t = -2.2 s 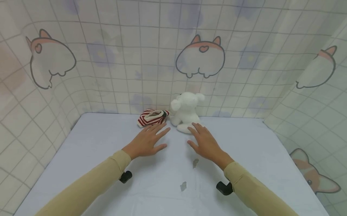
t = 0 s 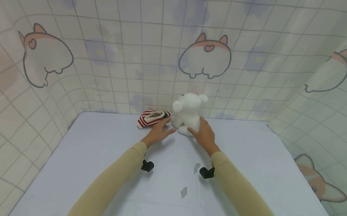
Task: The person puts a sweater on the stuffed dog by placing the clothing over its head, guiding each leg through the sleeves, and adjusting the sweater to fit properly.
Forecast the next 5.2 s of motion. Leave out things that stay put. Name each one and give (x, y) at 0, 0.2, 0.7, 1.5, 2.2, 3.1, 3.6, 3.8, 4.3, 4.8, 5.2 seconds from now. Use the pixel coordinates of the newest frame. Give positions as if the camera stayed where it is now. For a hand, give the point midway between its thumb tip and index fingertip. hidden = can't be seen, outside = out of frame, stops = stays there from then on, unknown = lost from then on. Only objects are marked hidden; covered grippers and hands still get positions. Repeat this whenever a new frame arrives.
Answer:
white stuffed dog: (189, 113) (189, 113) (190, 114) (191, 120) (186, 119) (191, 117) (188, 127) stops
left hand: (173, 123) (172, 122) (171, 121) (172, 119) (171, 118) (180, 122) (179, 130) (179, 131) (175, 132) (165, 119) (161, 122)
right hand: (193, 122) (193, 122) (195, 123) (194, 127) (189, 127) (194, 125) (194, 134) (194, 136) (195, 132) (200, 129) (200, 125)

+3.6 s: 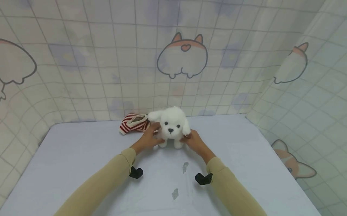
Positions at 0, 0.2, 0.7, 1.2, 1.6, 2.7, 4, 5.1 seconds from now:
red and white striped sweater: (134, 123) (134, 123) (134, 123) (135, 122) (135, 123) (140, 142) (161, 162) (162, 163)
left hand: (163, 131) (164, 132) (159, 134) (149, 122) (145, 125) (147, 146) (158, 153) (159, 154)
right hand: (178, 133) (179, 135) (180, 132) (184, 128) (183, 125) (183, 139) (167, 149) (164, 152)

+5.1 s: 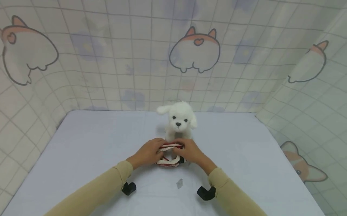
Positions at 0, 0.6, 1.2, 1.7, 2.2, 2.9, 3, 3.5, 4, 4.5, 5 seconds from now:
white stuffed dog: (179, 122) (179, 122) (179, 122) (179, 116) (179, 118) (178, 130) (177, 131) (177, 132) (174, 133) (175, 134) (174, 128)
red and white striped sweater: (170, 155) (174, 144) (179, 132) (178, 127) (179, 124) (178, 123) (177, 123) (177, 122) (174, 122) (174, 124) (174, 119)
left hand: (167, 147) (164, 140) (165, 130) (168, 119) (172, 117) (170, 121) (170, 123) (171, 125) (168, 125) (171, 127) (168, 120)
right hand: (172, 145) (183, 142) (190, 131) (188, 119) (187, 117) (186, 119) (185, 120) (184, 123) (181, 124) (179, 127) (181, 120)

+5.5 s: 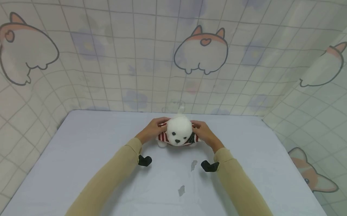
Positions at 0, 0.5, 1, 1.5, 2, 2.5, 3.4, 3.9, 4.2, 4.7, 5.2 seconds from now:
white stuffed dog: (178, 130) (176, 132) (175, 130) (177, 128) (187, 128) (182, 141) (182, 142) (180, 141) (179, 142) (178, 143) (180, 145)
red and white striped sweater: (164, 137) (162, 137) (161, 133) (163, 132) (179, 129) (181, 140) (182, 140) (181, 140) (179, 140) stops
left hand: (171, 123) (168, 126) (163, 132) (167, 136) (171, 129) (171, 127) (171, 125) (171, 124) (168, 124) (170, 128) (176, 129)
right hand: (186, 124) (186, 125) (179, 120) (176, 120) (198, 121) (198, 139) (191, 126) (188, 130) (185, 131) (182, 130) (181, 129)

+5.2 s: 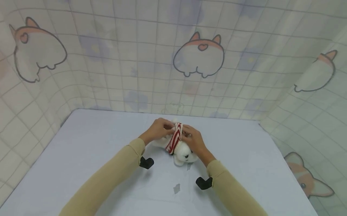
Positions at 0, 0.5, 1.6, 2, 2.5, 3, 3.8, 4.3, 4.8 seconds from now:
white stuffed dog: (177, 144) (177, 145) (181, 141) (175, 138) (180, 144) (178, 143) (176, 148) (176, 150) (176, 151)
red and white striped sweater: (175, 139) (174, 142) (176, 132) (177, 128) (184, 141) (183, 139) (180, 145) (181, 147) (181, 149)
left hand: (174, 129) (180, 129) (164, 125) (165, 127) (177, 133) (172, 133) (167, 132) (172, 136) (173, 135)
right hand: (179, 129) (180, 132) (190, 127) (191, 130) (192, 147) (194, 129) (191, 137) (187, 137) (187, 138)

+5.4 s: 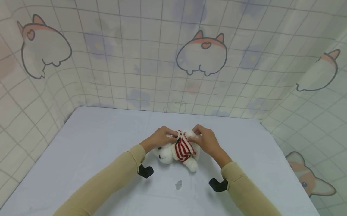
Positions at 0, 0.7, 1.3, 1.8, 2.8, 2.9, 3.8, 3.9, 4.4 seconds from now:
white stuffed dog: (178, 149) (178, 150) (179, 148) (177, 146) (177, 138) stops
red and white striped sweater: (184, 147) (185, 147) (185, 146) (181, 145) (175, 133) (175, 132) (173, 134) stops
left hand: (178, 136) (180, 134) (179, 134) (180, 124) (173, 132) (173, 132) (167, 143) (167, 140) (179, 133)
right hand: (190, 135) (187, 135) (185, 133) (190, 133) (185, 133) (184, 130) (178, 139) (179, 134) (185, 128)

